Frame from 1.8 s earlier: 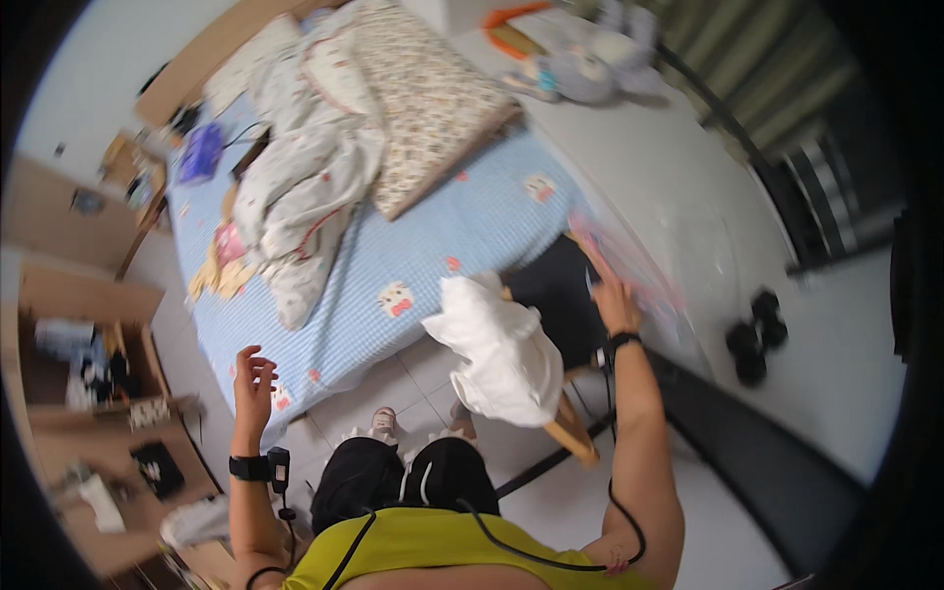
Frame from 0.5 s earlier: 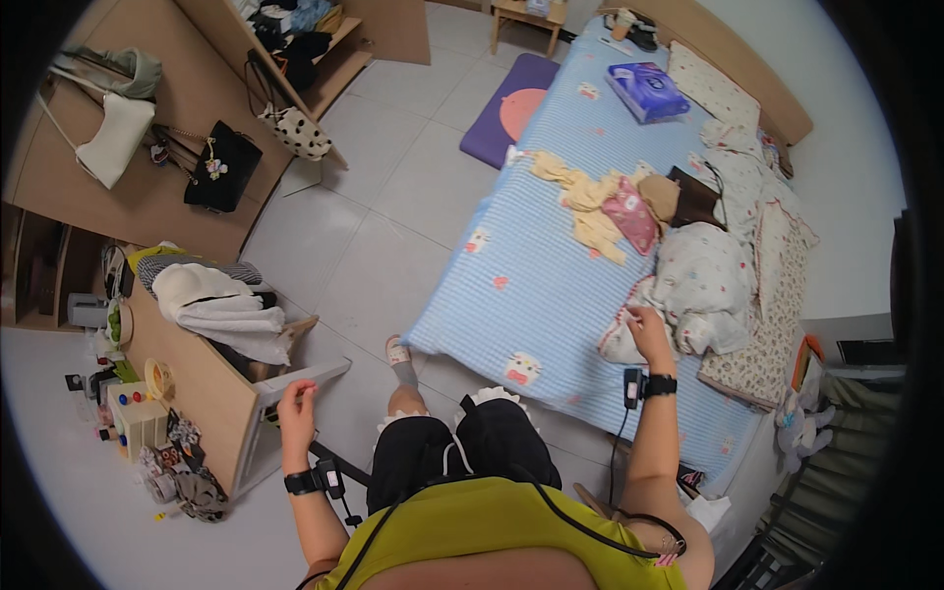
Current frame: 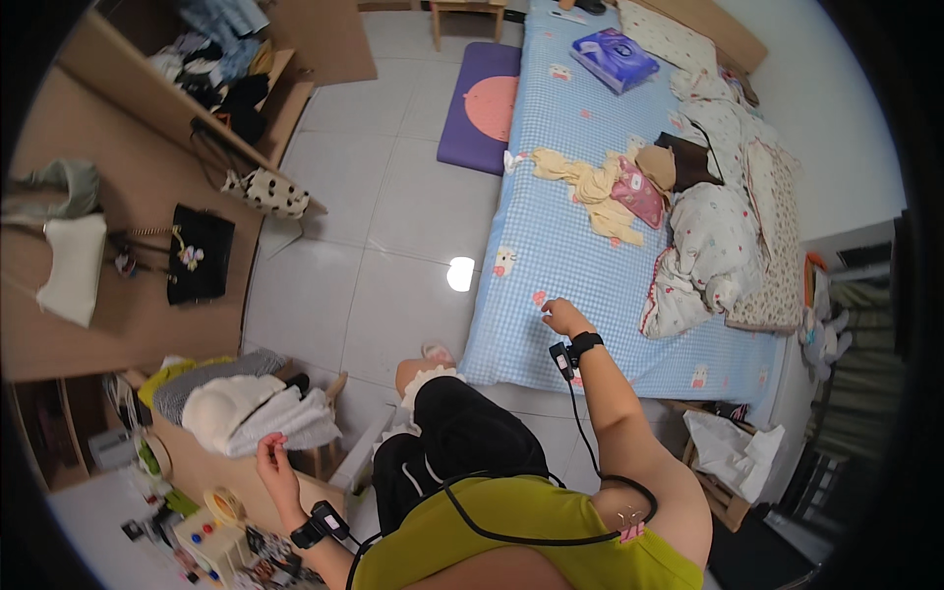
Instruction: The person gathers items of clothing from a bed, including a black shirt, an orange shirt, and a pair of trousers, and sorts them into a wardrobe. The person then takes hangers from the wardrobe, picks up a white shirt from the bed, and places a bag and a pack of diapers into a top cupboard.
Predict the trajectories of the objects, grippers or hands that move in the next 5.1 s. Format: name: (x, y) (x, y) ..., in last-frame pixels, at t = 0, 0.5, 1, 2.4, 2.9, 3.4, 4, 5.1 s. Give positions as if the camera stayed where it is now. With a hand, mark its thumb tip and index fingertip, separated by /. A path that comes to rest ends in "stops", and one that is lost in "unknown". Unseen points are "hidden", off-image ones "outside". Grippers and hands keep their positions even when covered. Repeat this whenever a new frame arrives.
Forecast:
pale yellow garment: (593, 192) (593, 192) (593, 192) (528, 15) (437, 13) (470, 12) (464, 1) (439, 13)
crumpled white tissue: (512, 161) (512, 161) (554, 89) (584, 53) stops
left hand: (278, 444)/(281, 438) (267, 236)/(272, 237) (343, 104)/(343, 109) outside outside outside outside outside
right hand: (543, 318)/(543, 309) (513, 189)/(504, 170) (545, 129)/(551, 115) outside outside outside outside outside

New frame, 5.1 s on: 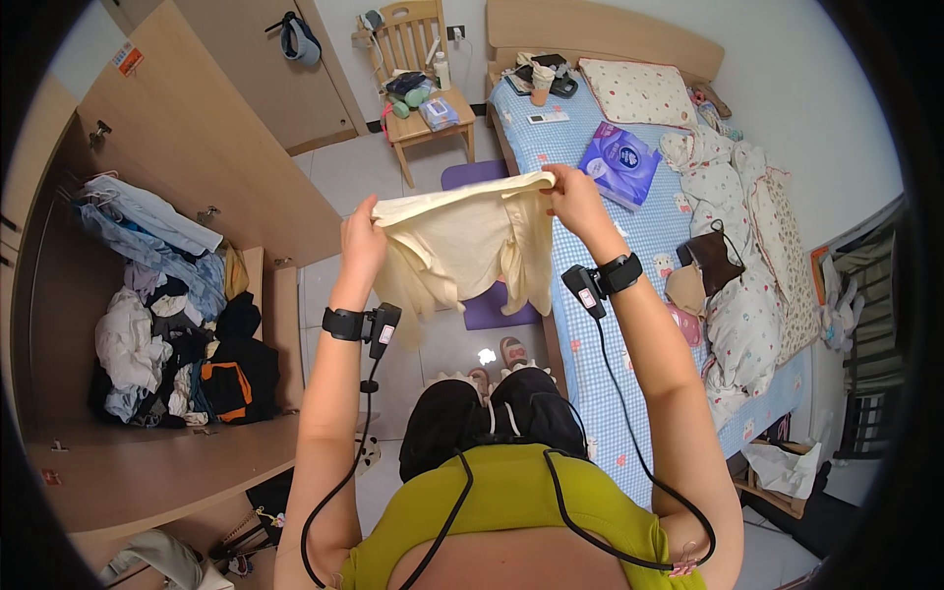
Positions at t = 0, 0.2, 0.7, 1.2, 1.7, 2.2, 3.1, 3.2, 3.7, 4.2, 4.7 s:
pale yellow garment: (465, 240) (464, 245) (466, 230) (447, 251) (384, 218) (385, 232) (137, 302) (104, 294) hidden hidden hidden
beige bra: (686, 288) (686, 288) (686, 288) (686, 288) (686, 288) (686, 288) (686, 288) (686, 288) (686, 288) (685, 283) (649, 204)
left hand: (378, 222)/(372, 197) (373, 223)/(371, 224) (412, 200)/(418, 224) (431, 184)/(432, 182) (349, 125)/(320, 102) (323, 223)/(292, 190) (101, 273)/(97, 279) (120, 240)/(115, 237) (332, 168)/(330, 166) (517, 195)/(514, 189) (624, 222)/(611, 216)
right hand: (555, 183)/(543, 170) (561, 192)/(563, 186) (504, 180)/(511, 182) (470, 222)/(452, 181) (411, 215)/(390, 210) (289, 184)/(289, 208) (282, 180)/(284, 180) (303, 183)/(308, 180) (588, 280)/(596, 282) (666, 284)/(663, 293) (628, 238)/(612, 234)

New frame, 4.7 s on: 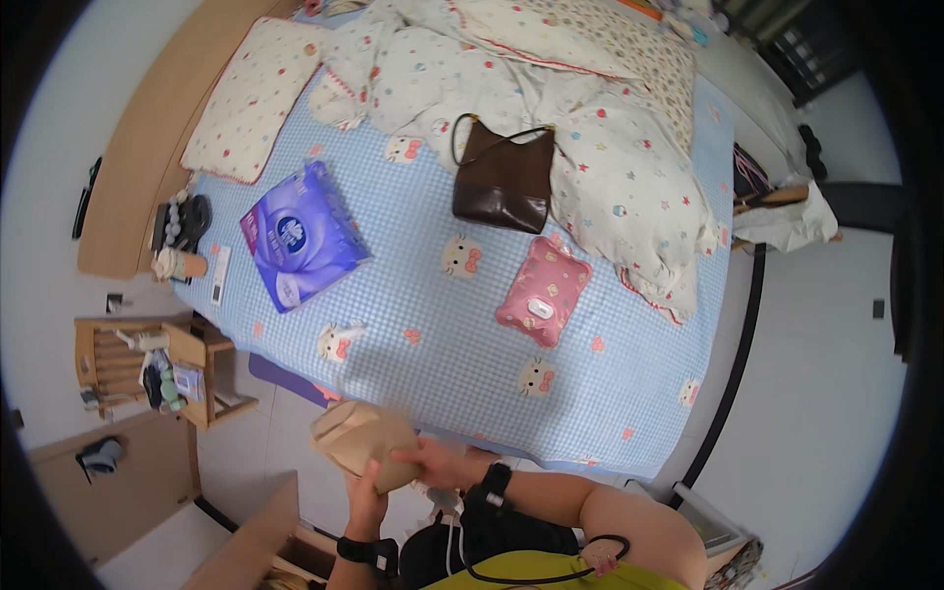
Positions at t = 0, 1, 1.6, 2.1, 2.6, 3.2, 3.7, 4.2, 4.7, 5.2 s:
beige bra: (364, 440) outside outside outside outside outside stops
left hand: (375, 455)/(361, 433) outside outside outside outside outside outside outside (383, 573)/(384, 567) outside/(390, 585)
right hand: (400, 438)/(386, 430) (312, 538)/(285, 534) outside outside outside (365, 575)/(371, 565) (357, 581)/(362, 581) (371, 559)/(370, 558) (346, 571)/(348, 570) (353, 551)/(355, 547)

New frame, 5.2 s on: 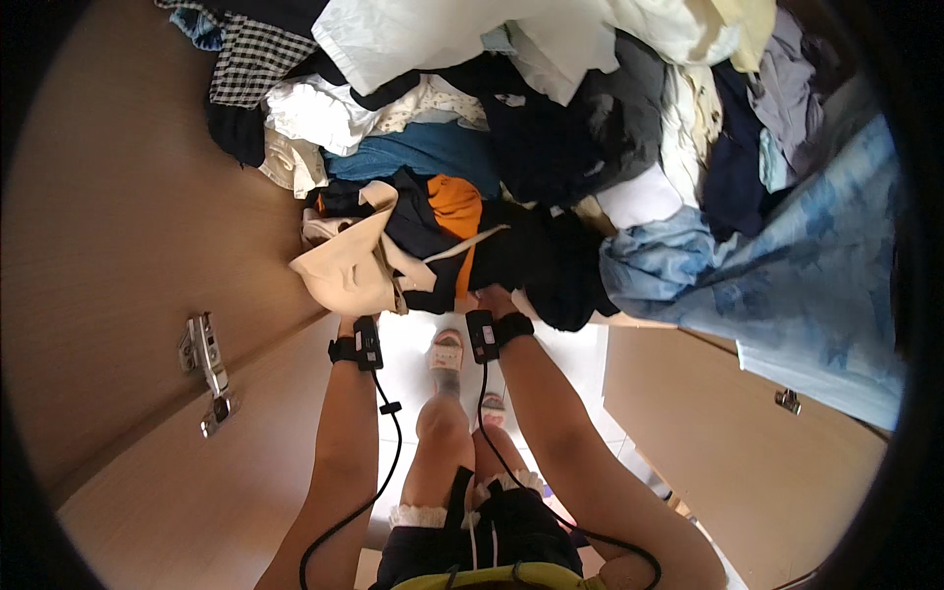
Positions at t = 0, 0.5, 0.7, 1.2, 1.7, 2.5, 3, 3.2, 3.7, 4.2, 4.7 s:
wooden multi-hook hanger: hidden hidden hidden hidden (763, 517) (782, 519) outside outside hidden hidden hidden
left hand: (354, 273)/(367, 262) (397, 295)/(422, 298) (378, 269)/(399, 266) (425, 336)/(432, 341) (685, 505)/(681, 509) (669, 567)/(667, 568) (650, 579)/(646, 573) outside outside unknown
right hand: (481, 275)/(477, 274) (516, 397)/(510, 395) (542, 464)/(539, 461) (572, 558)/(570, 554) (605, 564)/(603, 561) (774, 523)/(768, 524) outside outside unknown

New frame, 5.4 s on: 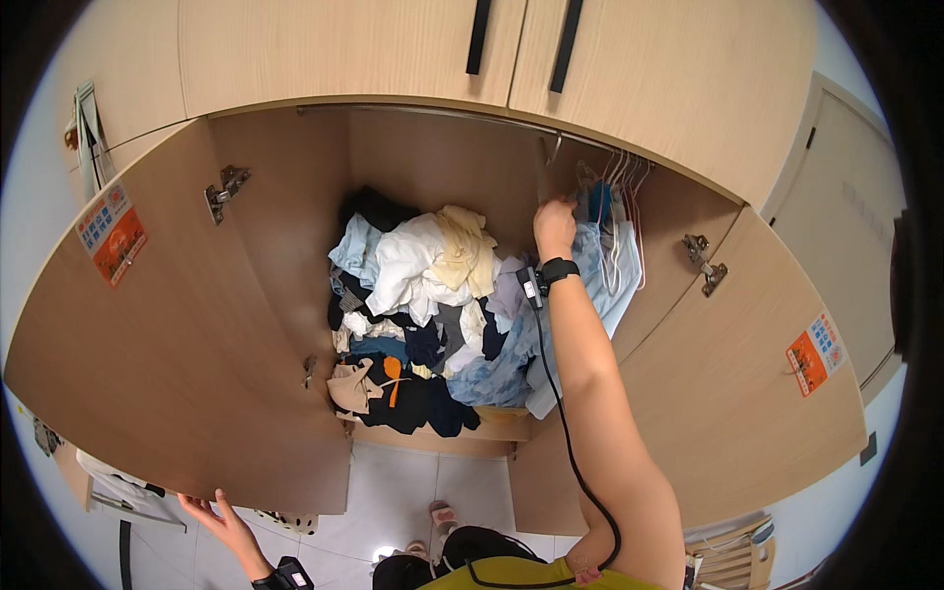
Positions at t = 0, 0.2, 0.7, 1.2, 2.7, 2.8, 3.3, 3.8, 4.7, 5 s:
wooden multi-hook hanger: (546, 174) (544, 174) (529, 193) stops
left wooden wardrobe door: (177, 347) (175, 344) (203, 338) (312, 307) (362, 336) stops
right wooden wardrobe door: (730, 383) (730, 383) (710, 397) (710, 407) (728, 424) (738, 420) (745, 421) (724, 423) (375, 468) (375, 468)
polka-dot tote bag: (292, 521) (292, 521) (292, 521) (292, 521) (622, 523) (692, 514) (652, 526) (510, 501) stops
black handbag with chain strap: hidden hidden hidden (245, 401) (245, 401) (245, 401) (245, 401) (245, 401) (245, 401) (228, 384)
left hand: (213, 493)/(184, 482) (216, 496)/(195, 486) (301, 494)/(290, 496) (414, 440)/(397, 430) (667, 403)/(664, 392) (733, 383)/(734, 365) (770, 378)/(757, 372) (415, 532)/(412, 526) outside (152, 580)/(153, 579)
right hand: (548, 203)/(558, 201) (551, 221)/(570, 213) (765, 502)/(776, 505) (699, 515)/(706, 506) (639, 529)/(654, 518) (638, 529)/(652, 517) (645, 528)/(659, 515) (632, 512)/(643, 495) (211, 351)/(216, 343) (188, 333)/(198, 326)

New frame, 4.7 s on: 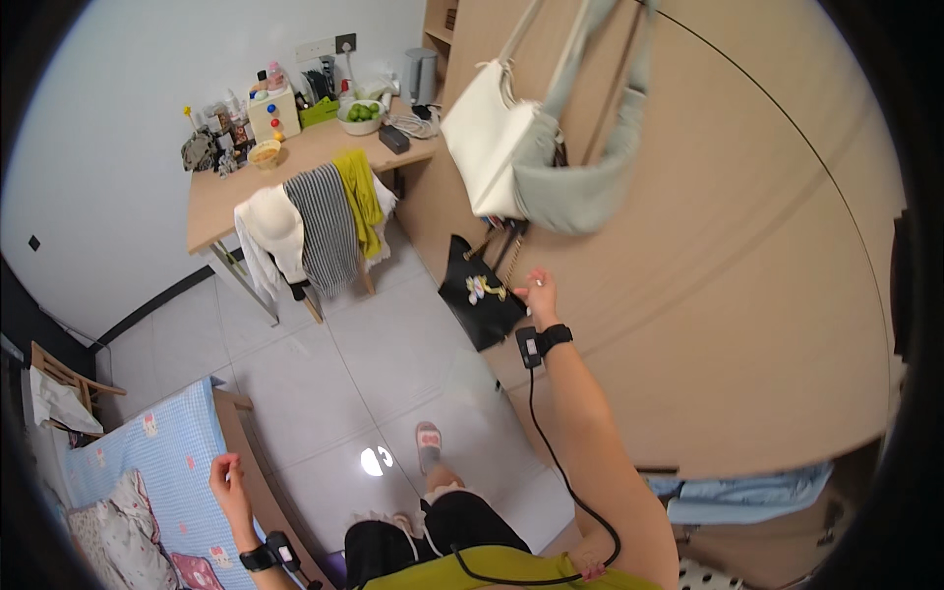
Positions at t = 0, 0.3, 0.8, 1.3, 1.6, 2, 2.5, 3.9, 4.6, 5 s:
right wooden wardrobe door: (774, 549) (774, 549) (774, 549) (774, 549) (774, 549) (774, 549) (774, 549) (808, 518) (812, 435) (792, 441)
black handbag with chain strap: (479, 295) (470, 283) (456, 286) (482, 428) (577, 520) (645, 578) (701, 565) (689, 487) (752, 425) hidden
left hand: (235, 463)/(238, 462) (248, 423)/(249, 422) (271, 363)/(275, 363) (419, 405)/(434, 385) (553, 478)/(587, 454) (725, 556)/(723, 558) unknown
right hand: (531, 272)/(534, 266) (502, 226)/(512, 228) (487, 243)/(488, 249) (652, 415)/(649, 409) (690, 533)/(689, 529) (738, 570)/(742, 568) unknown

